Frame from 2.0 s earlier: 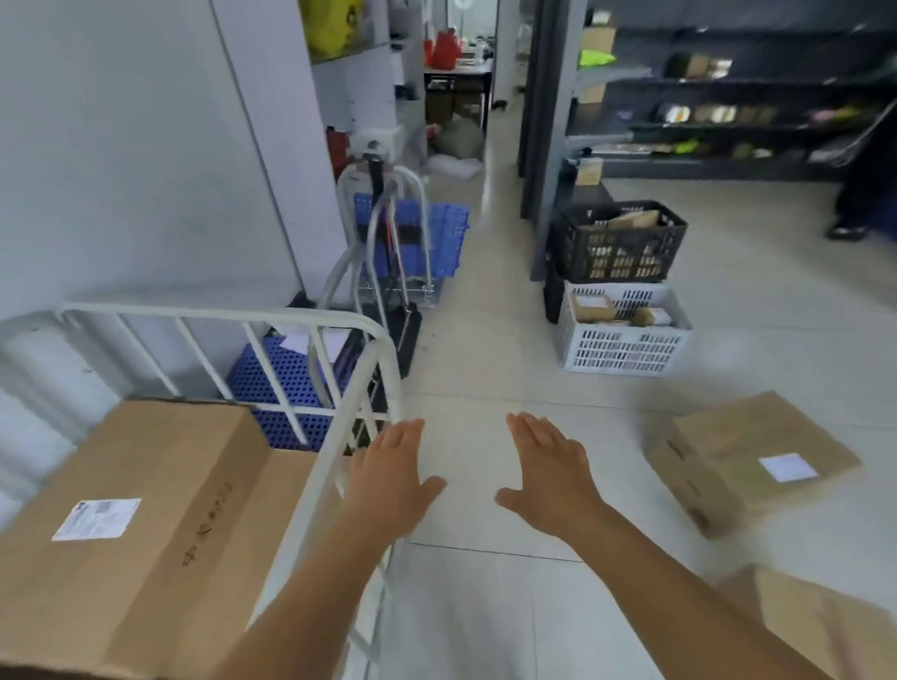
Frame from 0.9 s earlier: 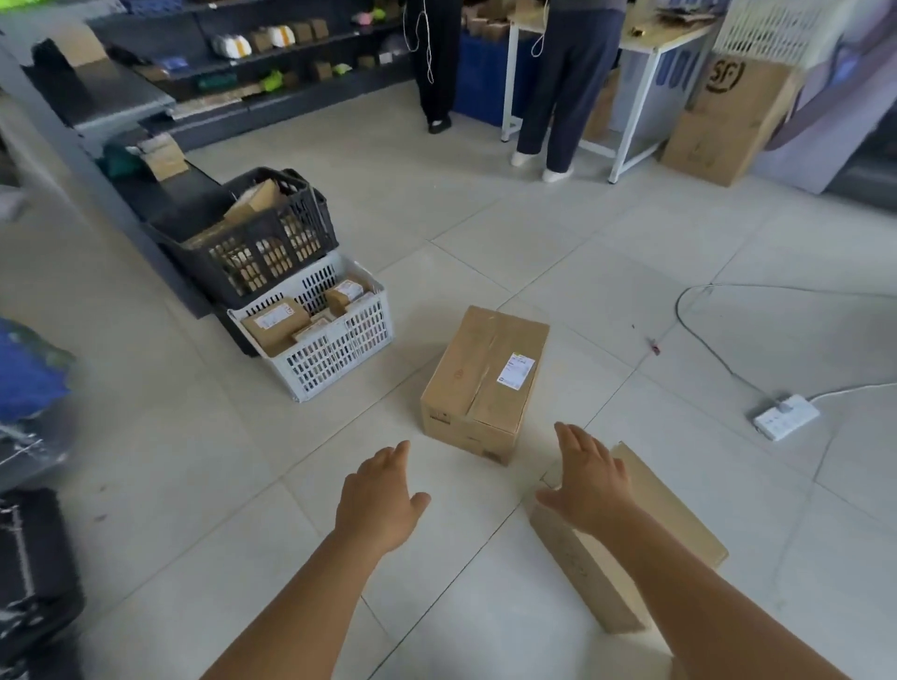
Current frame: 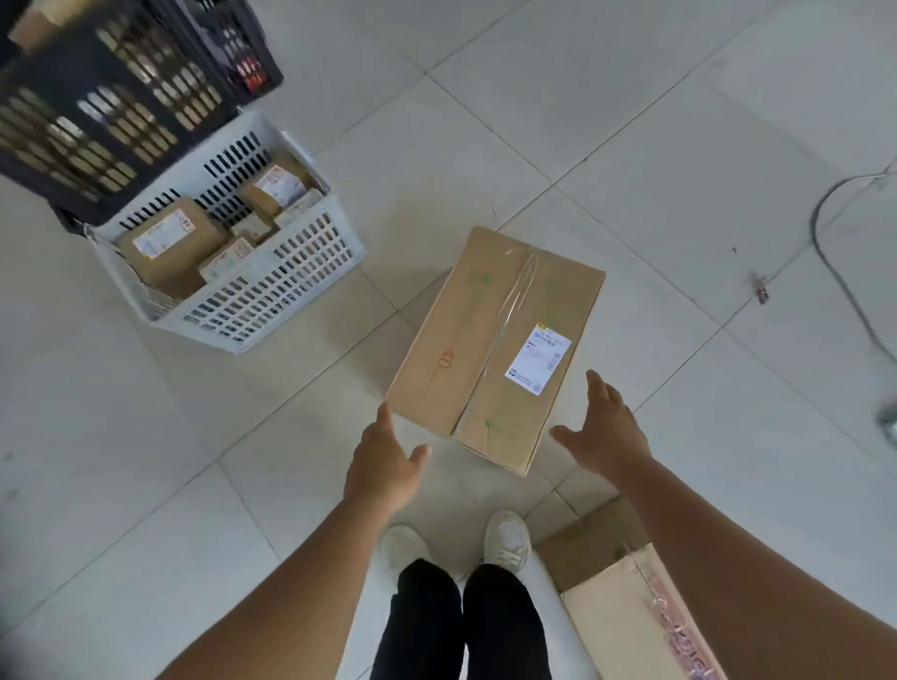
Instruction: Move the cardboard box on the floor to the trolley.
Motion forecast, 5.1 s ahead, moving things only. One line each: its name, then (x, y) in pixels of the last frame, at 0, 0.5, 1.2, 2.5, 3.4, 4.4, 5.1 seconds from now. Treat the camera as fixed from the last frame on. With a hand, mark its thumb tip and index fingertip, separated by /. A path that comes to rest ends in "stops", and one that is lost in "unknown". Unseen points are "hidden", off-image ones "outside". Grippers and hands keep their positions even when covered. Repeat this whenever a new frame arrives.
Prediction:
cardboard box with red 40 and white label: (498, 348) (496, 345) (439, 323) (408, 335) (129, 237) hidden hidden
left hand: (424, 440)/(380, 397) (454, 425)/(421, 397) (401, 395)/(351, 372) (334, 388)/(294, 368) outside unknown
right hand: (554, 426)/(595, 367) (526, 412)/(562, 369) (463, 380)/(484, 344) (475, 340)/(518, 295) (252, 174)/(333, 75) unknown

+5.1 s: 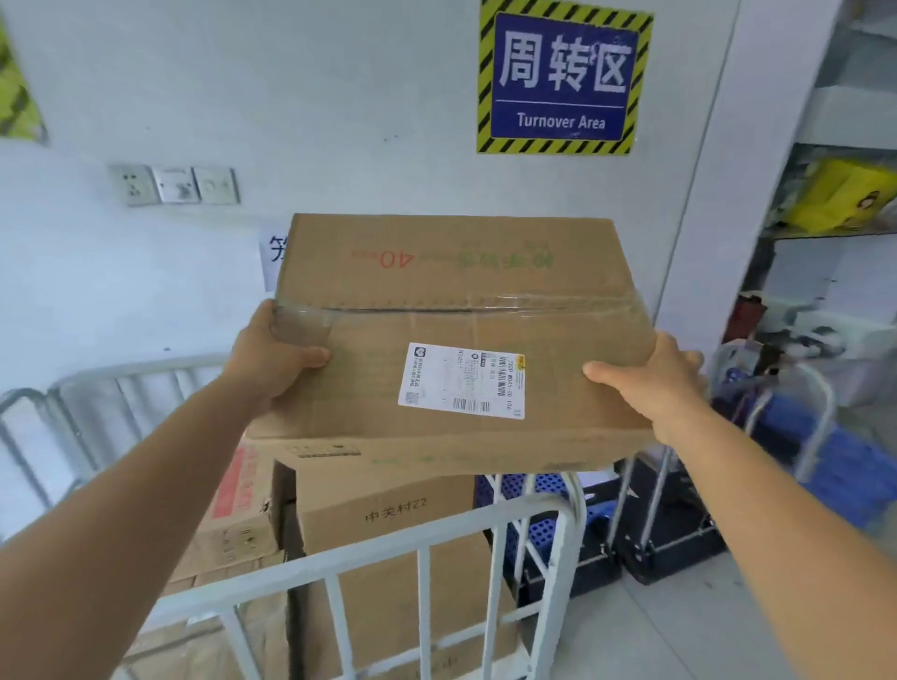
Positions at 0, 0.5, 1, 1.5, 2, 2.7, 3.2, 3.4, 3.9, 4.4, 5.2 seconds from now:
cardboard box with red 40 and white label: (455, 341) (387, 368) (383, 453) (392, 505) (406, 516) (407, 497) (401, 487) (401, 487) (401, 487) hidden hidden
left hand: (328, 352)/(282, 303) (296, 395)/(249, 367) (309, 480)/(269, 466) (326, 529)/(295, 516) (343, 552)/(313, 530) (346, 532)/(316, 509) (315, 506)/(280, 481) (287, 518)/(244, 485) (164, 660)/(45, 656) outside unknown
right hand: (576, 359)/(642, 342) (475, 362)/(510, 348) (450, 434)/(484, 422) (455, 488)/(491, 476) (465, 514)/(498, 498) (444, 502)/(467, 469) (385, 482)/(390, 435) (350, 490)/(350, 433) (236, 587)/(195, 506) outside unknown

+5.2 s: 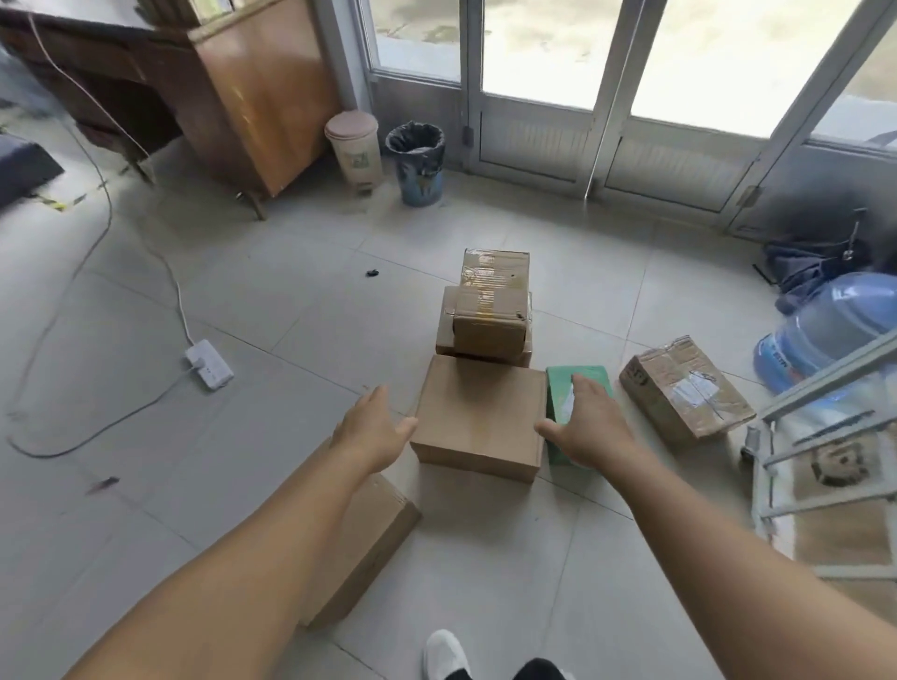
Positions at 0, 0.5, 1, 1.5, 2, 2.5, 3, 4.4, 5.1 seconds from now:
plain brown cardboard box: (479, 415) (479, 415) (479, 415) (485, 424) (486, 420) (507, 387) (623, 327) hidden outside
left hand: (413, 413)/(379, 378) (422, 390)/(395, 369) (438, 405)/(415, 390) (442, 416)/(419, 397) (439, 411)/(416, 386) (447, 374)/(417, 341) (526, 301)/(499, 242) outside outside
right hand: (534, 418)/(576, 371) (530, 394)/(564, 375) (521, 416)/(552, 400) (515, 430)/(551, 408) (519, 428)/(558, 402) (554, 399)/(603, 370) (691, 379)/(793, 353) unknown

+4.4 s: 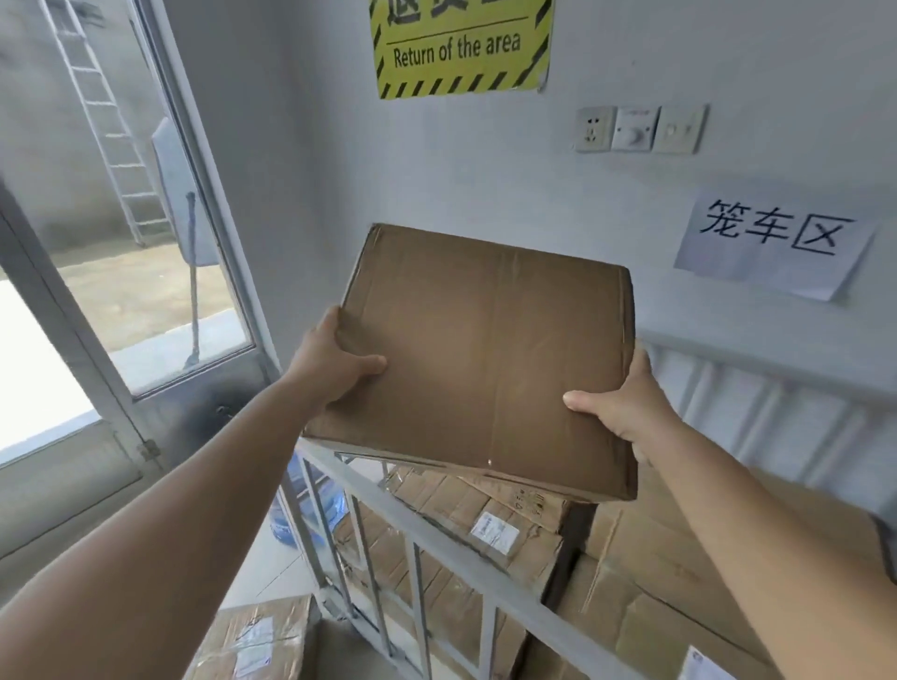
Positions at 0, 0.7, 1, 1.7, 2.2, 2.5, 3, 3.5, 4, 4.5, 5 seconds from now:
plain brown cardboard box: (484, 358) (469, 459) (467, 492) (471, 500) (470, 493) (462, 484) stops
left hand: (385, 358)/(338, 305) (414, 436)/(403, 407) (416, 473)/(405, 443) (419, 488)/(414, 457) (430, 484)/(425, 445) (428, 453)/(425, 419) (389, 417)/(374, 377) (262, 555)/(199, 509) outside unknown
right hand: (561, 397)/(623, 351) (519, 490)/(581, 481) (506, 521)/(565, 518) (511, 527)/(562, 516) (500, 513)/(544, 493) (483, 485)/(521, 450) (441, 438)/(458, 381) (332, 532)/(328, 447) outside unknown

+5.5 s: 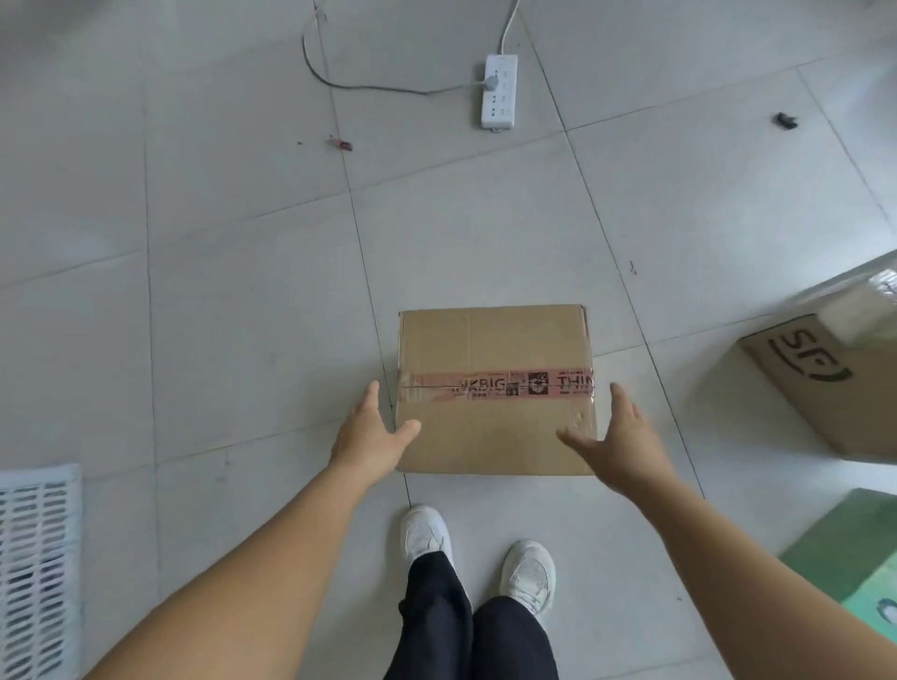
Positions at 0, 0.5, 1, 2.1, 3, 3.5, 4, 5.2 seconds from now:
left hand: (416, 420)/(369, 376) (437, 397)/(389, 365) (432, 398)/(385, 353) unknown
right hand: (556, 428)/(616, 380) (537, 402)/(586, 364) (556, 410)/(611, 364) unknown

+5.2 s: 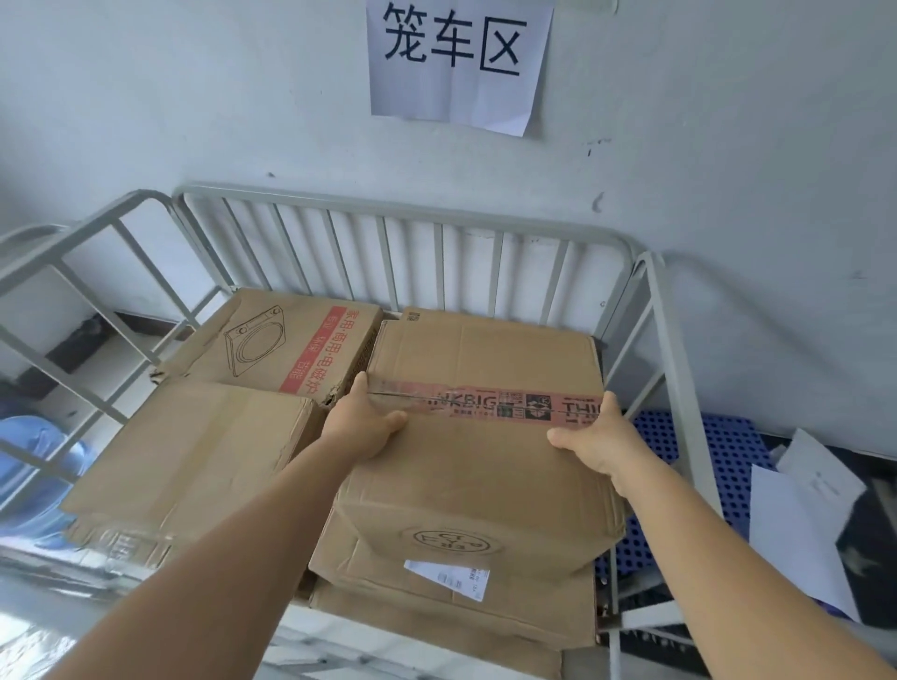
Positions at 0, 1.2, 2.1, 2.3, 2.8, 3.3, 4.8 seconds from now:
cardboard box with red printed tape: (481, 437) outside hidden hidden hidden hidden hidden
left hand: (404, 413)/(364, 370) outside unknown
right hand: (543, 434)/(593, 401) outside outside outside outside outside unknown

